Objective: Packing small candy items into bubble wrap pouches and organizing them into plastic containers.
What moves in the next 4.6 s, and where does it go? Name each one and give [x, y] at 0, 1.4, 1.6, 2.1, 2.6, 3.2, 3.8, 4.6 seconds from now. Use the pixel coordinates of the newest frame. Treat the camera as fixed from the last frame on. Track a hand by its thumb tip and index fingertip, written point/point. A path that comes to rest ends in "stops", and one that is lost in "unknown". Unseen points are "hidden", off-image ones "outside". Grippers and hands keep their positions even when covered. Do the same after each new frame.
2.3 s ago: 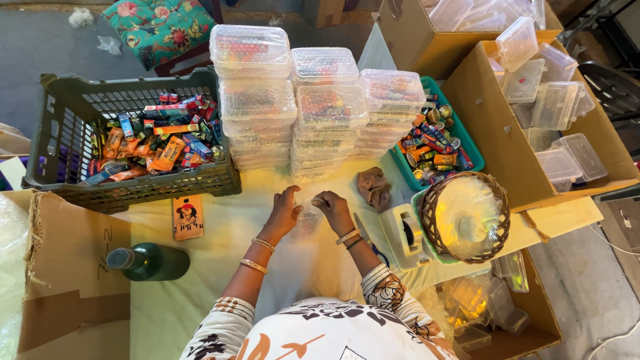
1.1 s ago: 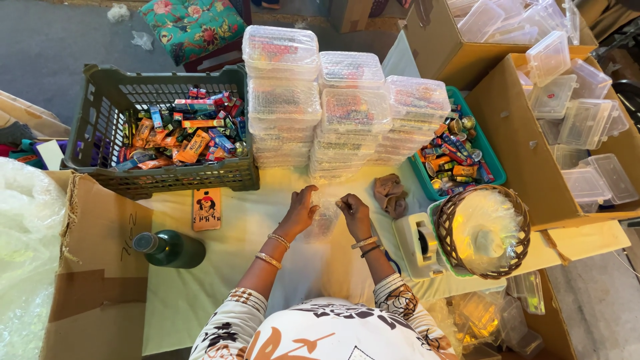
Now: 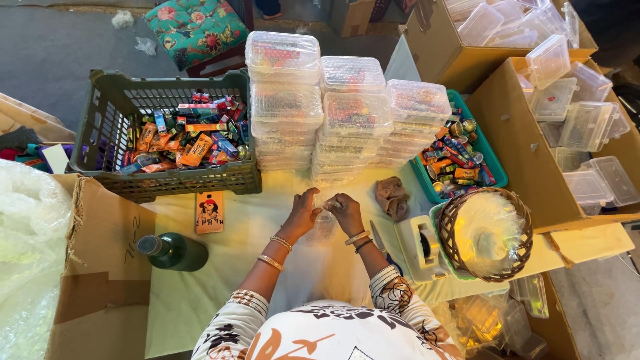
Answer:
left hand: [319, 211]/[317, 191] [318, 211]/[317, 189] [317, 211]/[317, 189] [316, 211]/[316, 190] [319, 210]/[316, 189] [320, 210]/[316, 189] [320, 209]/[317, 188] [313, 200]/[305, 196]

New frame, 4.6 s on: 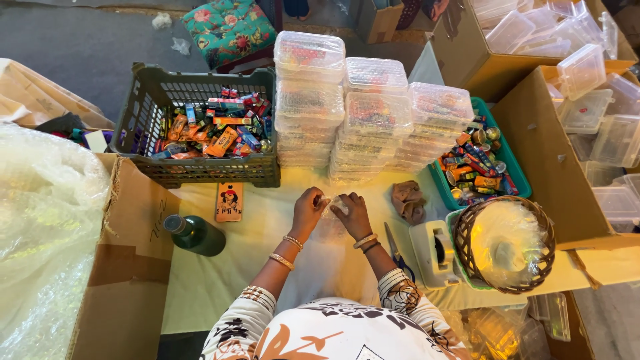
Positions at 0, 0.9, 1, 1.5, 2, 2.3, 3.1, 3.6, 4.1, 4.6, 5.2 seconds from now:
left hand: [329, 200]/[320, 196] [324, 208]/[325, 202] [323, 209]/[325, 202] [324, 204]/[321, 198] [321, 204]/[319, 197] [314, 210]/[310, 203] [324, 205]/[320, 198] [321, 206]/[322, 202] [323, 207]/[326, 202] [327, 208]/[324, 197] [319, 209]/[326, 204]

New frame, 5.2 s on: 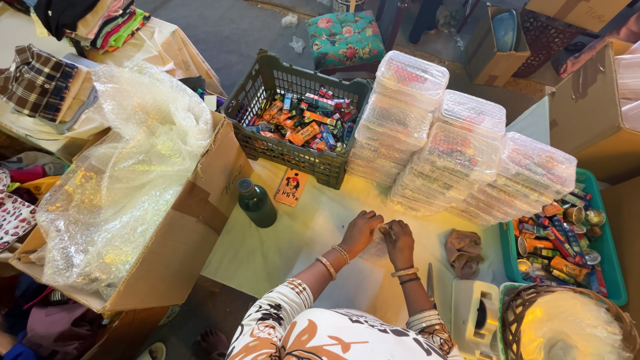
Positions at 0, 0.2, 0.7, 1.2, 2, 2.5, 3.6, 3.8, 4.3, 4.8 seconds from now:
left hand: [372, 226]/[380, 224] [372, 225]/[379, 222] [366, 226]/[373, 221] [363, 225]/[362, 218] [368, 229]/[370, 217] [374, 231]/[374, 220] [381, 232]/[381, 227] [381, 231]/[381, 223] [369, 232]/[368, 229] [369, 244]/[375, 240]
right hand: [382, 229]/[388, 227] [384, 229]/[388, 228] [382, 228]/[383, 223] [370, 228]/[375, 219] [377, 227]/[381, 219] [387, 238]/[398, 228] [388, 244]/[386, 235] [385, 239]/[386, 234] [382, 240]/[383, 228] [378, 244]/[383, 218]

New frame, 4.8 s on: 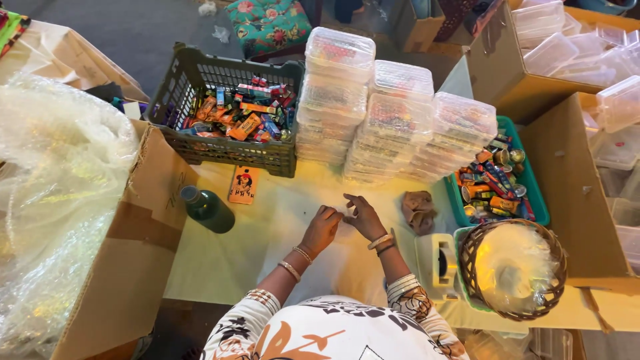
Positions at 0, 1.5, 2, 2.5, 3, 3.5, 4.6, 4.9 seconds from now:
left hand: [336, 222]/[341, 216] [340, 218]/[342, 209] [344, 221]/[343, 203] [344, 221]/[343, 203] [344, 218]/[344, 199] [341, 219]/[340, 212] [343, 220]/[345, 204] [343, 221]/[344, 204]
right hand: [344, 220]/[344, 194] [354, 223]/[347, 215] [354, 221]/[354, 212] [348, 220]/[349, 205] [349, 219]/[344, 208] [352, 218]/[349, 210] [348, 223]/[346, 211] [352, 220]/[351, 211]

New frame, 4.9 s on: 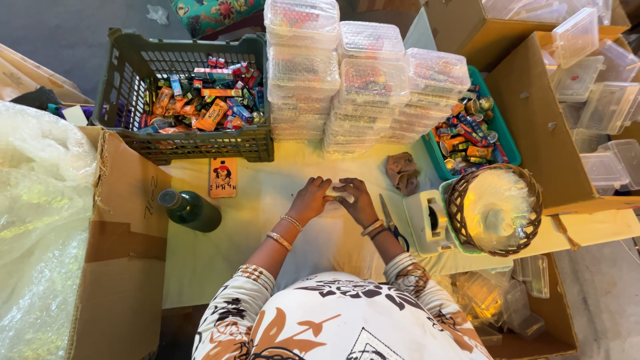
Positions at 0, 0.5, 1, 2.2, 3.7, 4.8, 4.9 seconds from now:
small item in clear bubble wrap: [334, 193] [337, 190] [334, 192] [334, 192] [329, 172] stops
left hand: [331, 199]/[330, 182] [332, 199]/[330, 184] [331, 199]/[329, 183] [334, 194]/[331, 184] [326, 175]/[318, 167] [327, 182]/[327, 168] [325, 181]/[327, 171]
right hand: [340, 196]/[338, 187] [334, 197]/[335, 183] [339, 199]/[336, 185] [342, 194]/[339, 187] [329, 174]/[334, 163] [330, 178]/[332, 163] [331, 179]/[333, 162]

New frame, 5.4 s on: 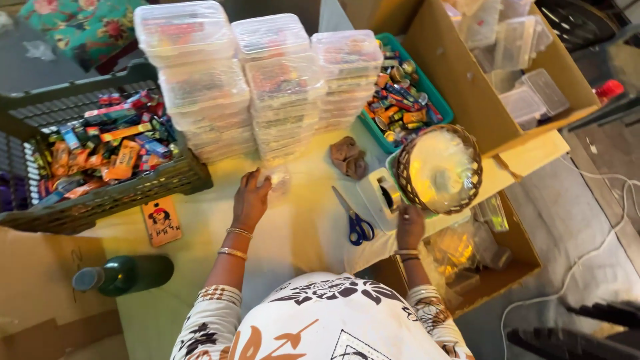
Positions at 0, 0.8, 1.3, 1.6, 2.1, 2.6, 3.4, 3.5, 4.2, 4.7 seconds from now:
strip of clear tape: hidden hidden [408, 224] [404, 225] [405, 225] [404, 224] [406, 223] [407, 222] [396, 234] [275, 186]
right hand: [400, 207]/[400, 206] [414, 211]/[417, 212] [415, 227]/[418, 224] [408, 226]/[408, 227] [409, 226]/[408, 227] [410, 225]/[408, 229] [411, 225]/[409, 227] [413, 224]/[410, 227] [384, 234]/[383, 235] [275, 188]/[276, 188]

